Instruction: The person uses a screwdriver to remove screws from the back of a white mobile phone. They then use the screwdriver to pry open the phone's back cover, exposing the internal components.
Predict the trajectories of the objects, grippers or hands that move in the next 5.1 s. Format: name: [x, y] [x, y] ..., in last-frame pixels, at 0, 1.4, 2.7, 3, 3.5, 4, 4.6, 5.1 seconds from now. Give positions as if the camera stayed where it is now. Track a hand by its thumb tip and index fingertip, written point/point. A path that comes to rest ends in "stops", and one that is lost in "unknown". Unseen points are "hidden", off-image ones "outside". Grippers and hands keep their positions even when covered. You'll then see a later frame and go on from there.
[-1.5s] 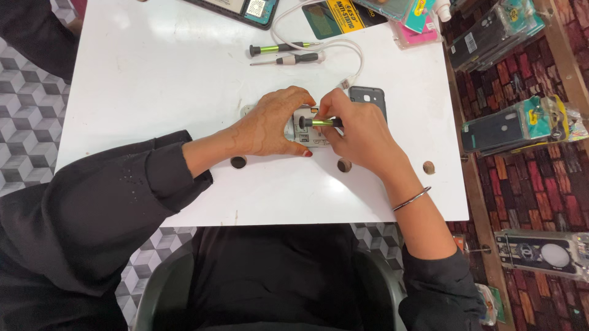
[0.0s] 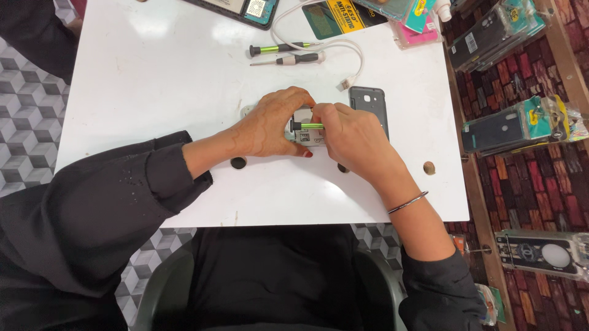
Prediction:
green and black screwdriver: [318, 126] [325, 123] [367, 78] [365, 79] [367, 78] stops
left hand: [307, 159]/[313, 110] [306, 159]/[312, 107] [294, 146]/[314, 151] [296, 146]/[314, 153] [296, 141]/[308, 143] [290, 139]/[305, 138] [289, 137]/[301, 138] [307, 137]/[307, 135]
right hand: [326, 128]/[321, 111] [332, 128]/[328, 104] [358, 75]/[362, 78] [356, 75]/[360, 76] [358, 73]/[362, 76] [358, 73]/[364, 78] [356, 72]/[363, 79] [363, 74]/[361, 76]

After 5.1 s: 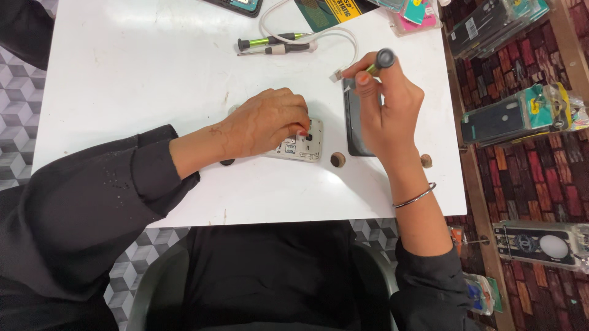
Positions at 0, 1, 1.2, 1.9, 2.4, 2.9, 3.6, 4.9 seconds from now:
white mobile phone: [277, 133] [278, 132] [278, 132] [278, 132] [278, 132] [278, 132] [278, 121] [278, 120]
green and black screwdriver: [367, 74] [335, 99] [335, 99] [336, 97] [334, 99] [330, 104] [322, 97] [316, 97]
left hand: [302, 134]/[303, 132] [297, 174]/[307, 119] [296, 175]/[307, 119] [297, 174]/[308, 120] [297, 176]/[301, 133] [299, 168]/[302, 130] [304, 153]/[305, 107] [300, 153]/[308, 112]
right hand: [359, 68]/[357, 70] [332, 94]/[340, 84] [332, 94]/[340, 85] [334, 92]/[342, 82] [332, 92]/[340, 83] [325, 105]/[335, 95] [325, 103]/[341, 66] [314, 109]/[332, 79]

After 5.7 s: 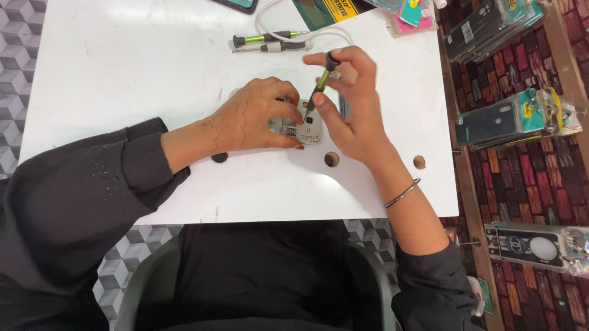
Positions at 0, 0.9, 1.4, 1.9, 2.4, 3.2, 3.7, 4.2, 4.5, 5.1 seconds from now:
right hand: [315, 99]/[340, 63] [320, 101]/[343, 69] [322, 91]/[342, 66] [315, 94]/[348, 66] [315, 93]/[346, 67] [321, 94]/[345, 57] [308, 99]/[341, 56] [307, 100]/[346, 58] [306, 101]/[341, 47] [323, 89]/[343, 51]

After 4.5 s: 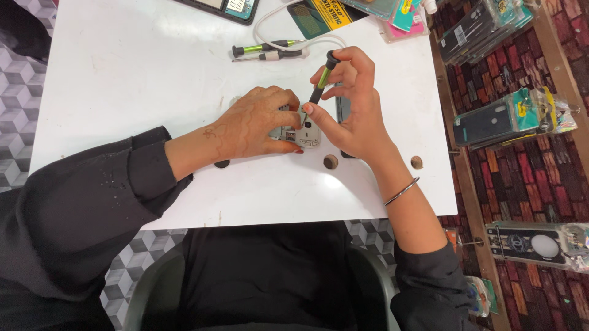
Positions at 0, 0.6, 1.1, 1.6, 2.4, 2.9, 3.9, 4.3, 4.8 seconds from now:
green and black screwdriver: [318, 89] [320, 90] [321, 94] [322, 94] [315, 96] [320, 92] [320, 96] [319, 96] [340, 86]
left hand: [295, 155]/[293, 137] [296, 154]/[292, 135] [296, 155]/[292, 136] [296, 154]/[293, 136] [295, 155]/[295, 135] [296, 153]/[294, 134] [296, 154]/[294, 134] [296, 153]/[293, 134] [298, 154]/[294, 112]
right hand: [305, 107]/[338, 54] [321, 94]/[339, 58] [308, 102]/[342, 64] [308, 101]/[342, 63] [312, 103]/[328, 74] [317, 99]/[336, 64] [319, 99]/[337, 72] [309, 103]/[339, 72] [323, 85]/[370, 62]

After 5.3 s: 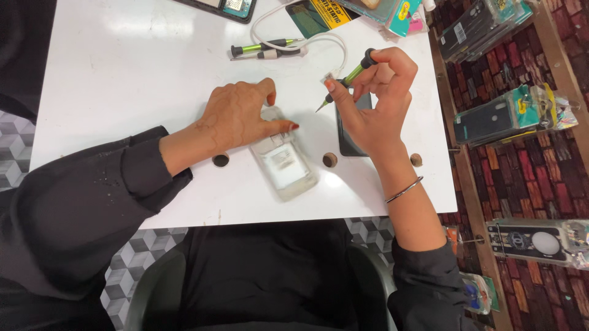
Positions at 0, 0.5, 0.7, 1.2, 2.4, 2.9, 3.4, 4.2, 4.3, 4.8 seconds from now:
white mobile phone: [280, 154] [290, 132] stops
green and black screwdriver: [345, 83] [380, 63] [389, 62] [400, 89] [375, 117] [356, 108] stops
left hand: [294, 129]/[267, 110] [300, 153]/[303, 123] [298, 160]/[302, 132] stops
right hand: [330, 79]/[374, 56] [363, 57]/[404, 40] [381, 53]/[406, 37] [372, 99]/[391, 92] [368, 126]/[364, 122] [335, 109]/[335, 103] [333, 112]/[331, 103] [331, 111]/[334, 105] [332, 110]/[334, 104] [336, 109]/[334, 102]

